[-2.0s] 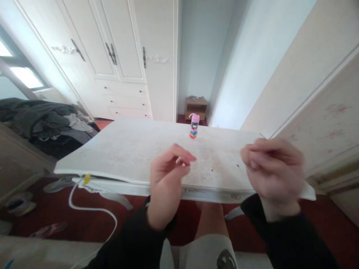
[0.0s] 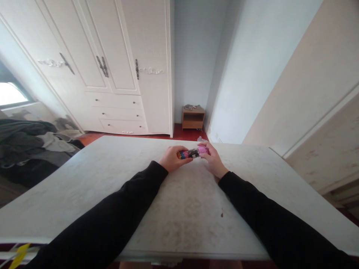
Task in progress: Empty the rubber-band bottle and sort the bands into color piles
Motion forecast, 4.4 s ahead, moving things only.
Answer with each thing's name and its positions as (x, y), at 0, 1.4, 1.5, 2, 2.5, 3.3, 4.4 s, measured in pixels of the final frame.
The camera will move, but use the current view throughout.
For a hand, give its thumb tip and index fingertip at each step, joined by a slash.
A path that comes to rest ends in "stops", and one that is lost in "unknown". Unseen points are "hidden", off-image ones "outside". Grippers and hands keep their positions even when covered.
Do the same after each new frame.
clear plastic bottle: (190, 154) (190, 154) (191, 156) (190, 152) (189, 150) (189, 157) (196, 146)
pink bottle cap: (203, 151) (205, 149) (206, 152) (205, 147) (207, 144) (200, 155) hidden
bunch of colorful rubber bands: (188, 154) (189, 154) (190, 157) (188, 152) (187, 150) (189, 157) (196, 144)
left hand: (192, 159)/(189, 154) (193, 156)/(187, 160) (194, 158)/(189, 159) (193, 155)/(189, 155) (191, 152)/(186, 156) (188, 156)/(194, 153) (180, 152)/(190, 139)
right hand: (198, 151)/(198, 147) (198, 148)/(201, 143) (198, 147)/(201, 144) (200, 147)/(202, 141) (203, 146)/(205, 140) (199, 155)/(199, 150) (192, 155)/(199, 141)

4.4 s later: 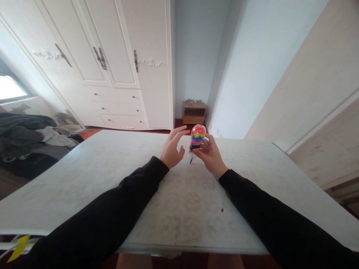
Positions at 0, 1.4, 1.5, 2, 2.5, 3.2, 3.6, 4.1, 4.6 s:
clear plastic bottle: (196, 140) (208, 139) (207, 140) (209, 141) (206, 142) (205, 143) (207, 142) stops
bunch of colorful rubber bands: (197, 139) (210, 138) (209, 139) (211, 139) (209, 140) (208, 141) (210, 140) (209, 141) (212, 140)
left hand: (181, 147)/(190, 133) (193, 159)/(201, 143) (194, 160)/(201, 142) (190, 156)/(196, 148) (191, 158)/(200, 144) (191, 161)/(200, 143) (189, 153)/(196, 148) (194, 160)/(199, 148) (192, 152)/(192, 152)
right hand: (192, 149)/(200, 136) (207, 137)/(216, 133) (206, 138)/(215, 134) (208, 137)/(217, 135) (205, 138)/(213, 136) (204, 138)/(211, 136) (206, 137)/(214, 136) (204, 138)/(211, 137) (207, 136)/(215, 136)

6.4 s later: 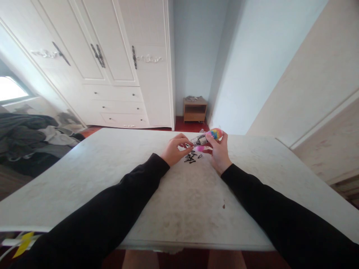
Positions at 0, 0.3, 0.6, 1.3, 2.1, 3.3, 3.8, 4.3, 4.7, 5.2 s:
left hand: (192, 147)/(194, 146) (196, 153)/(200, 141) (196, 151)/(198, 146) (183, 151)/(187, 144) (186, 150)/(188, 146) (196, 157)/(201, 141) (195, 158)/(202, 137) (194, 155)/(200, 139) (196, 159)/(202, 138) (198, 160)/(203, 137)
right hand: (206, 133)/(215, 133) (205, 133)/(213, 133) (204, 134)/(212, 133) (198, 143)/(213, 122) (199, 141)/(214, 123) (207, 133)/(218, 132) (205, 134)/(217, 132) (209, 131)/(220, 132) (203, 136)/(216, 134) (202, 136)/(215, 133)

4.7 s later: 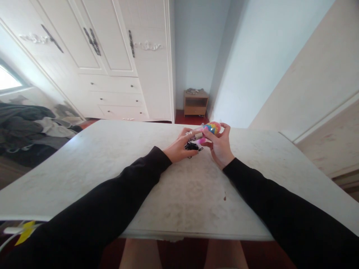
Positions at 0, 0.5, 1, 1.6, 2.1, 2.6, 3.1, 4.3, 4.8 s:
bunch of colorful rubber bands: (211, 129) (211, 127) (218, 125) (217, 125) (217, 124) (215, 127) (217, 123) (190, 152) (190, 152)
left hand: (197, 152)/(203, 131) (199, 152)/(204, 129) (194, 144)/(199, 134) (194, 147)/(200, 135) (196, 143)/(195, 138) (195, 141)/(197, 136) (193, 144)/(189, 143) (188, 141)/(188, 140) (201, 150)/(198, 138)
right hand: (204, 128)/(218, 126) (204, 127)/(217, 126) (211, 124)/(222, 123) (210, 124)/(221, 122) (209, 124)/(222, 122) (207, 125)/(217, 124) (206, 128)/(220, 116) (201, 135)/(216, 113) (198, 138)/(212, 118)

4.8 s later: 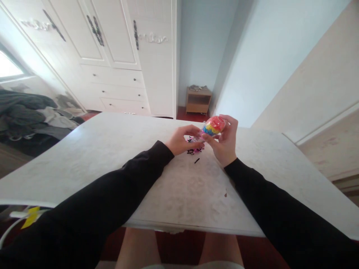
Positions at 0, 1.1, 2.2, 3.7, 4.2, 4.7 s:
left hand: (205, 147)/(202, 135) (205, 141)/(205, 138) (199, 135)/(202, 130) (205, 144)/(204, 138) (206, 144)/(204, 142) (205, 144)/(201, 141)
right hand: (203, 134)/(218, 115) (201, 134)/(210, 124) (204, 135)/(213, 125) (204, 134)/(211, 123) (206, 131)/(206, 125) (205, 132)/(205, 124)

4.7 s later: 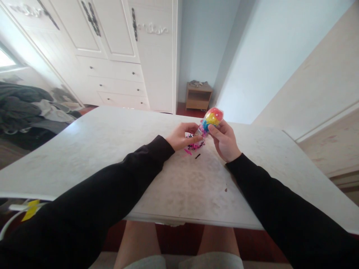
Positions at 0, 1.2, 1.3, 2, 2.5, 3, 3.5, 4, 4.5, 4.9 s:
clear plastic bottle: (209, 124) (210, 125) (210, 125) (208, 127) (210, 127) (219, 123) (225, 120) (220, 123) (214, 127) (223, 120)
left hand: (206, 140)/(202, 136) (207, 140)/(204, 138) (206, 139)/(202, 138) (199, 126)/(202, 125) (198, 127)/(200, 127) (198, 129)/(200, 127) (197, 132)/(199, 128) (198, 133)/(199, 129) (197, 134)/(198, 131) (200, 134)/(203, 128)
right hand: (207, 126)/(207, 119) (205, 130)/(208, 122) (205, 131)/(207, 121) (203, 133)/(210, 117) (205, 132)/(213, 117) (208, 131)/(217, 111) (207, 128)/(216, 109) (209, 126)/(217, 110) (213, 126)/(220, 113) (223, 116)/(226, 113)

